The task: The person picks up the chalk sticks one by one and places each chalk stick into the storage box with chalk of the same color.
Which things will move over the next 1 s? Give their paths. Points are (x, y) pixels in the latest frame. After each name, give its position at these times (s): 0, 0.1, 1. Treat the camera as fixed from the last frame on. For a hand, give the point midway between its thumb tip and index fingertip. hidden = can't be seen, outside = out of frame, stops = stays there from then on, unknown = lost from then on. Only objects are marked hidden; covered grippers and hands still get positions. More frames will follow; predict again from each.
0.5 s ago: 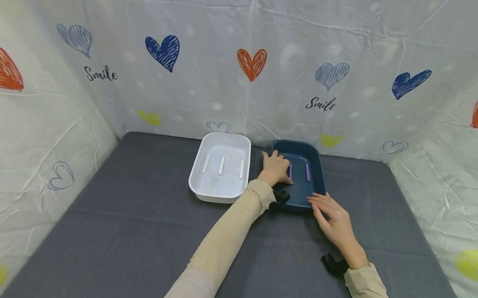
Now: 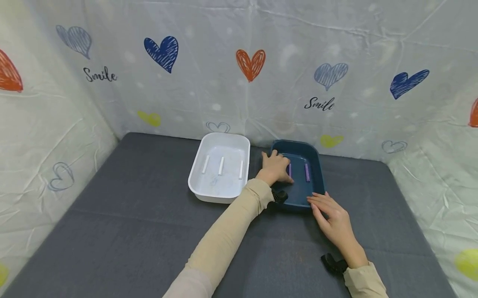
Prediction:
left hand: (277, 171) (276, 171) (274, 162)

